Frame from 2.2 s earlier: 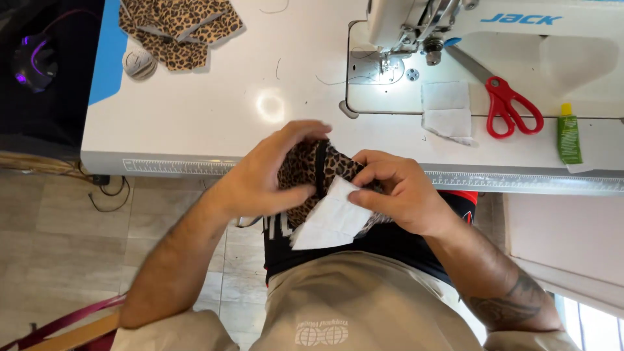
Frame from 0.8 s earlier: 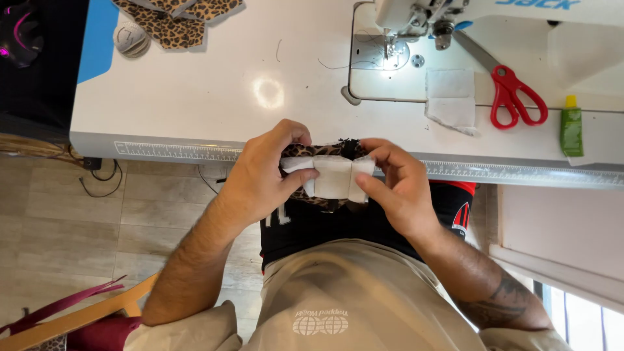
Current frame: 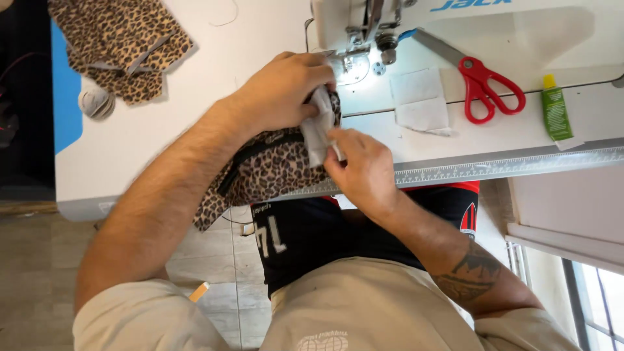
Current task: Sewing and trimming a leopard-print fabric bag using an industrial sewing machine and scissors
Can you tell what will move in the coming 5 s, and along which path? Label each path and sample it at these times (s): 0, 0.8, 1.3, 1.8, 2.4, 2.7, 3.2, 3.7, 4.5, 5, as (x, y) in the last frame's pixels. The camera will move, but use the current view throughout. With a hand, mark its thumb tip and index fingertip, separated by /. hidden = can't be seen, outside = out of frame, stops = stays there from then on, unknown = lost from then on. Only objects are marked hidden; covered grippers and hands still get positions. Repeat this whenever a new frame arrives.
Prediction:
leopard-print zippered bag: (273, 161) (268, 138) (263, 137) (254, 114) (254, 107) (255, 104) (254, 103) (255, 102) (257, 111) (258, 105)
white-backed fabric piece: (319, 127) (319, 122) (320, 121) (329, 103) (330, 105) (333, 102) (333, 104) (334, 103) (333, 111) (335, 101)
left hand: (318, 110)/(330, 90) (333, 69)/(336, 1) (287, 17)/(289, 5) (317, 140)/(330, 116) (327, 139)/(323, 113) (324, 130)/(323, 114) (320, 114)/(322, 115) (329, 122)/(324, 110) (326, 126)/(335, 113) (328, 112)/(332, 110)
right hand: (334, 149)/(331, 140) (333, 141)/(331, 144) (335, 140)/(331, 142) (345, 138)/(347, 121) (354, 142)/(346, 136) (353, 140)/(349, 137) (353, 140)/(349, 137) (353, 140)/(349, 136) (357, 119)/(345, 95) (361, 104)/(352, 81)

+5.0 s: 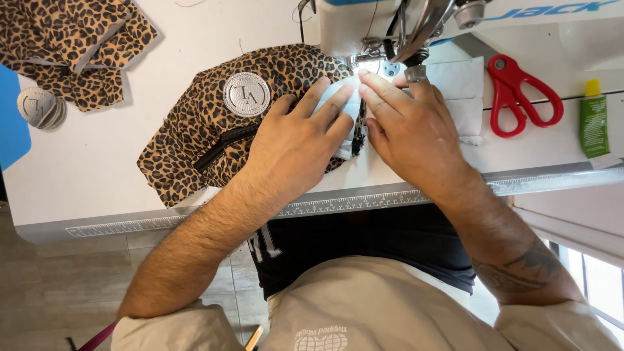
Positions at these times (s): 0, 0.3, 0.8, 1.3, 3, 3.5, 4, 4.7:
white-backed fabric piece: (340, 112) (339, 109) (340, 102) (341, 98) (347, 96) (351, 95) (349, 103) (347, 104)
left hand: (332, 128)/(336, 125) (333, 128)/(340, 117) (331, 118)/(336, 114) (333, 110)/(338, 106) (353, 128)/(355, 89) (355, 126)/(360, 88) (356, 134)/(358, 93) (352, 132)/(353, 94)
right hand: (371, 114)/(361, 86) (370, 115)/(357, 92) (373, 110)/(357, 75) (371, 109)/(362, 71) unknown

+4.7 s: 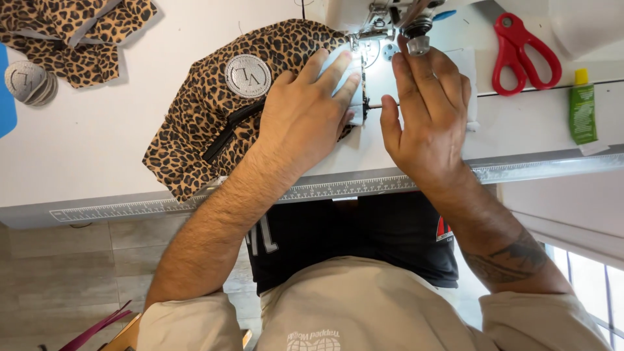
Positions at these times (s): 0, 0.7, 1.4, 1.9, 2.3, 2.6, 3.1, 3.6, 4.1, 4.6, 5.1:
leopard-print zippered bag: (244, 102) (244, 104) (245, 111) (247, 105) (248, 105) (247, 105) (245, 102) (242, 103) (240, 93) (236, 68) (235, 67)
white-backed fabric piece: (348, 84) (348, 84) (348, 92) (350, 83) (350, 82) (346, 81) (342, 80) (341, 80) (340, 68) (329, 44) (330, 41)
left hand: (352, 113)/(354, 74) (352, 113)/(353, 75) (353, 119)/(353, 82) (355, 111)/(354, 71) (352, 114)/(349, 86) (351, 122)/(348, 104) (347, 116)/(345, 110) (349, 126)/(349, 111) (346, 113)/(351, 97) (339, 86)/(344, 68) (343, 88)/(343, 65)
right hand: (387, 94)/(397, 57) (382, 93)/(399, 54) (385, 97)/(399, 61) (392, 103)/(386, 90) (380, 130)/(365, 123) (400, 114)/(384, 113) (384, 125)/(373, 120) (363, 143)/(353, 126) (365, 134)/(355, 111) (365, 114)/(356, 78) (376, 104)/(364, 79)

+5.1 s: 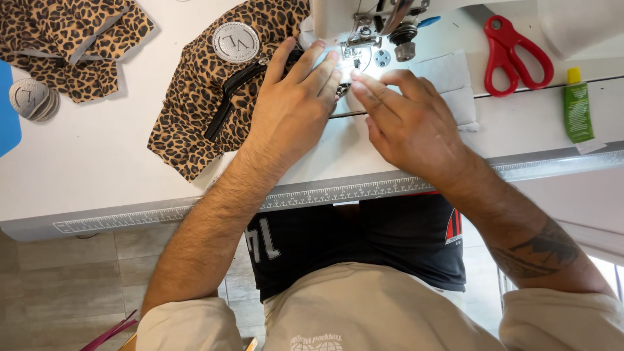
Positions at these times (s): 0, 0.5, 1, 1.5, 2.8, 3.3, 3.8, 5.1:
leopard-print zippered bag: (230, 78) (227, 71) (225, 67) (224, 68) (231, 55) (253, 116) (264, 177) (252, 198)
white-backed fabric piece: (322, 49) (315, 36) (309, 27) (308, 28) hidden hidden (232, 120) (251, 170)
red-handled scissors: (499, 30) (499, 30) (499, 30) (499, 30) (499, 30) (499, 30) (499, 30) (325, 179)
left hand: (337, 94)/(336, 72) (334, 82)/(335, 73) (332, 80)/(335, 65) (330, 78)/(334, 68) (292, 9)/(308, 11) outside (199, 121)/(193, 127) (189, 166)/(182, 167)
right hand: (370, 109)/(356, 85) (365, 117)/(350, 83) (378, 100)/(386, 64) (374, 101)/(388, 61) unknown

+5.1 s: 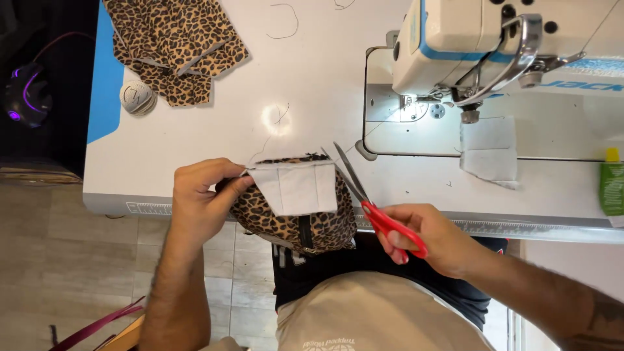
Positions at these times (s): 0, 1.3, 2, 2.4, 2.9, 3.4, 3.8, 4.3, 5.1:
leopard-print zippered bag: (293, 213) (317, 228) (318, 223) (323, 222) (323, 222) (334, 219) (388, 215) (368, 223) (317, 168)
white-backed fabric piece: (295, 187) (357, 204) (357, 205) (362, 206) (362, 206) (391, 195) (448, 189) (450, 180) (413, 174)
red-handled scissors: (371, 210) (436, 250) (384, 184) (412, 181) (551, 130) stops
left hand: (255, 177)/(250, 177) (356, 171)/(357, 169) (350, 158)/(351, 155) (313, 123)/(314, 118) (331, 129)/(328, 126) (342, 142)/(343, 137) (378, 100)/(364, 61) (349, 187)/(346, 176) (385, 193)/(403, 160)
right hand: (387, 233)/(368, 223) (435, 288)/(442, 238) (392, 223)/(396, 182) (434, 216)/(427, 176) (568, 171)/(570, 152) (386, 206)/(389, 208) (439, 198)/(434, 200) (449, 186)/(457, 182) (425, 196)/(429, 173)

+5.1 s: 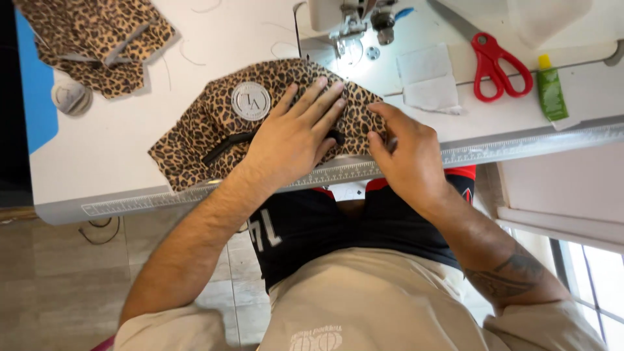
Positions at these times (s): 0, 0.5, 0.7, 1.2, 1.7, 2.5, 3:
leopard-print zippered bag: (263, 125) (266, 123) (265, 124) (262, 121) (262, 114) (262, 99) (260, 100)
white-backed fabric piece: (363, 117) (367, 112) (366, 111) (363, 109) (362, 104) (360, 92) (359, 93)
left hand: (336, 137)/(344, 99) (340, 142)/(345, 96) (339, 143)/(344, 95) (338, 142)/(353, 99) (340, 132)/(351, 81) (344, 104)/(337, 51) (345, 104)/(336, 52)
right hand: (373, 131)/(371, 106) (357, 142)/(350, 136) (348, 141)/(345, 135) (351, 144)/(346, 134) (347, 144)/(354, 98) (346, 124)/(347, 65) (343, 125)/(348, 67)

